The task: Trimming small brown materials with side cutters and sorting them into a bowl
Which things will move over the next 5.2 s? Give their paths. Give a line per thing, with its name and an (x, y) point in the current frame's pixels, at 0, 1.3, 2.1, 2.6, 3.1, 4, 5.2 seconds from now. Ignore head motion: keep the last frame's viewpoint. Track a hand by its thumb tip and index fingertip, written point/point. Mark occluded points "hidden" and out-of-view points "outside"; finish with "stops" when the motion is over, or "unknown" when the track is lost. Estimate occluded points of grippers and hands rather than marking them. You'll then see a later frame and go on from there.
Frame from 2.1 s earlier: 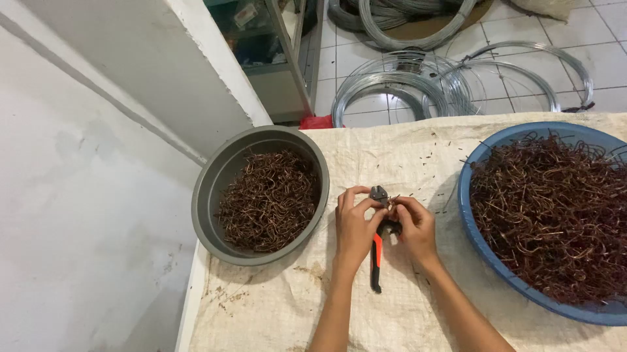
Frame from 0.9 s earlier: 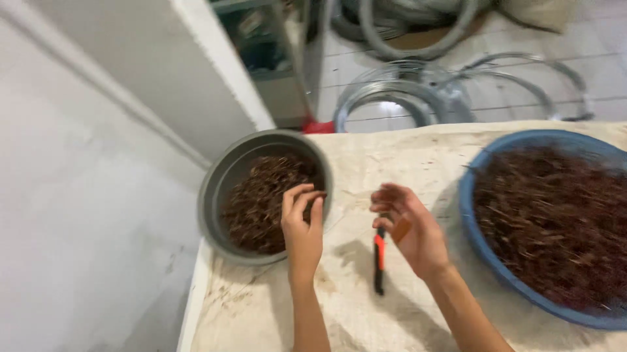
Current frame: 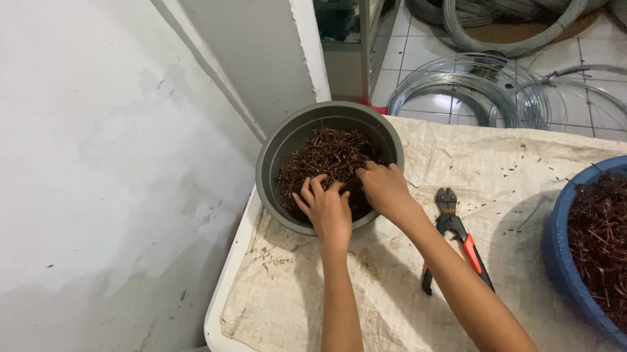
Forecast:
left hand: (349, 189)/(342, 188) (345, 186)/(340, 186) (339, 184)/(336, 184) (345, 191)/(339, 191) (338, 173)/(342, 178) (358, 188)/(347, 185) (331, 189)/(321, 194)
right hand: (367, 187)/(362, 177) (369, 181)/(365, 166) (363, 192)/(362, 177) (360, 193)/(364, 185) (370, 172)/(361, 166) (375, 189)/(370, 177) (361, 186)/(361, 177)

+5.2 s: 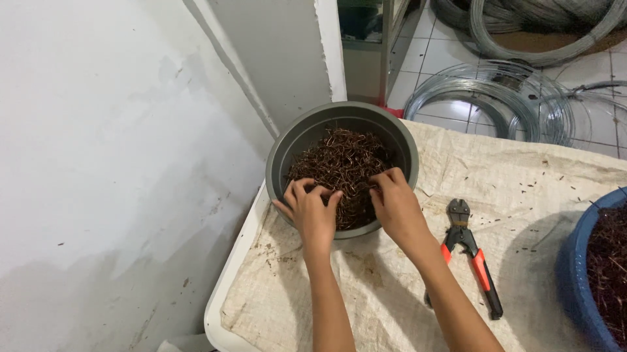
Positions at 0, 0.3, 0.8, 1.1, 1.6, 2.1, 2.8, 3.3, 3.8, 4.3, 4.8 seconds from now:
left hand: (342, 191)/(330, 195) (341, 193)/(329, 196) (335, 190)/(325, 181) (344, 181)/(343, 179) (377, 200)/(372, 191) (377, 200)/(372, 188) (346, 190)/(338, 191) (321, 182)/(321, 180) (329, 181)/(328, 179) (354, 184)/(351, 181) (351, 182)/(345, 182)
right hand: (372, 191)/(372, 181) (354, 192)/(359, 179) (357, 178)/(363, 175) (374, 189)/(375, 189) (376, 201)/(374, 198) (380, 200)/(380, 205) (368, 186)/(372, 194) (346, 208)/(345, 198) (346, 188)/(347, 184) (356, 178)/(353, 177) (356, 184)/(351, 179)

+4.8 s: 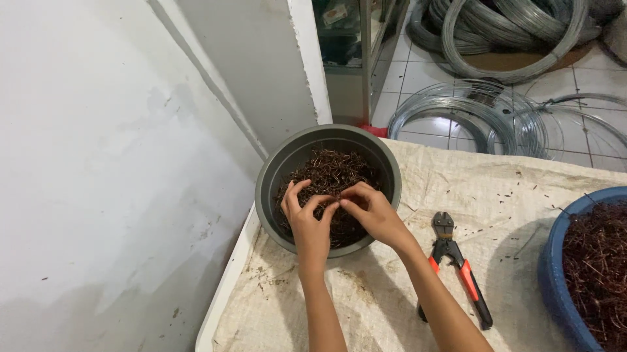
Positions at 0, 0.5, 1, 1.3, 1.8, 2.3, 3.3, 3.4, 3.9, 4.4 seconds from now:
small brown bent wire piece: (338, 198) (339, 200) (337, 199) (338, 199) (336, 197) (336, 198) (354, 193) (361, 191) (492, 227) hidden
left hand: (337, 200)/(331, 200) (337, 203)/(333, 204) (336, 203)/(333, 203) (335, 203)/(333, 202) (336, 201)/(333, 202) (330, 201)/(327, 202) (346, 206)/(338, 205) (349, 204)/(343, 206) (460, 234)/(452, 216) (538, 290)/(555, 255)
right hand: (342, 202)/(338, 197) (343, 199)/(339, 195) (340, 204)/(338, 196) (341, 203)/(339, 196) (342, 198)/(337, 196) (343, 196)/(338, 194) (359, 190)/(351, 183) (365, 194)/(360, 184) (506, 229)/(508, 224) (583, 266)/(614, 249)

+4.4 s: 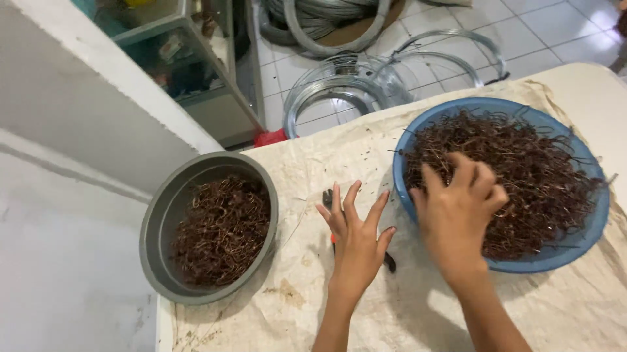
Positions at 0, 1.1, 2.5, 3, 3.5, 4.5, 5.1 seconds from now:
small brown looped wire piece: hidden hidden (215, 230) (214, 229) (244, 202) (297, 195) (299, 195)
left hand: (394, 226)/(388, 194) (207, 244)/(205, 252) (209, 232)/(214, 233) (206, 230)/(212, 230) (249, 215)/(245, 216) (298, 215)/(297, 216) (299, 211)/(301, 218)
right hand: (413, 190)/(425, 168) (247, 227)/(247, 219) (221, 227)/(215, 225) (223, 233)/(220, 228) (256, 205)/(254, 201) (327, 261)/(339, 225) (350, 257)/(368, 216)

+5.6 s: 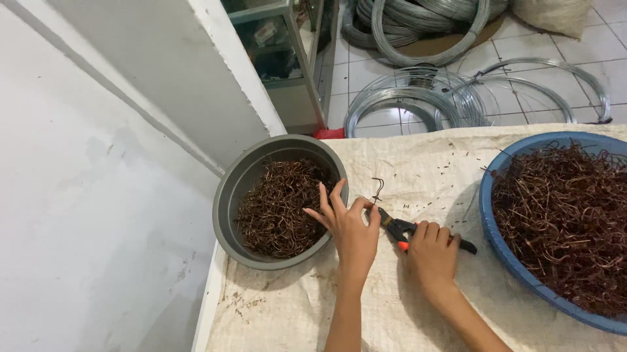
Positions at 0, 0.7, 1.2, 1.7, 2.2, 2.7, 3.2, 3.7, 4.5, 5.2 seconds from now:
side cutters with orange and black handles: (401, 230) (407, 215) (405, 215) (399, 218) (398, 216) (398, 207) (404, 205) (400, 206) (422, 199) (420, 201)
left hand: (373, 207)/(374, 215) (375, 205)/(376, 212) (370, 205)/(369, 212) (369, 205)/(369, 212) (367, 203)/(369, 209) (370, 205)/(369, 210) (375, 204)/(373, 209) (375, 203)/(374, 208) (364, 203)/(363, 206) (363, 203)/(363, 206)
right hand: (420, 221)/(425, 234) (414, 248)/(412, 244) (403, 240)/(402, 234) (401, 246)/(398, 236) (398, 243)/(398, 237) (398, 233)/(400, 229) (402, 228)/(400, 225) (401, 231)/(404, 230) (429, 232)/(395, 209) (426, 245)/(392, 210)

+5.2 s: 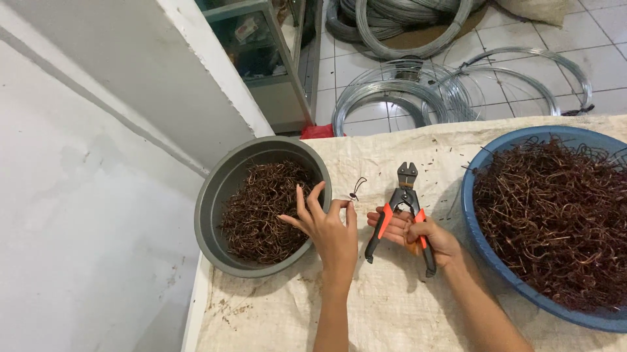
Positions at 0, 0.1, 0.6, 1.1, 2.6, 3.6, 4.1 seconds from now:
side cutters with orange and black handles: (405, 200) (404, 200) (400, 203) (391, 218) (386, 225) (378, 218) (382, 215)
right hand: (412, 245)/(378, 209) (411, 244)/(378, 210) (406, 241)/(384, 213) (407, 257)/(389, 238) (403, 259)/(389, 235) (393, 245)/(385, 230) (393, 247)/(388, 232)

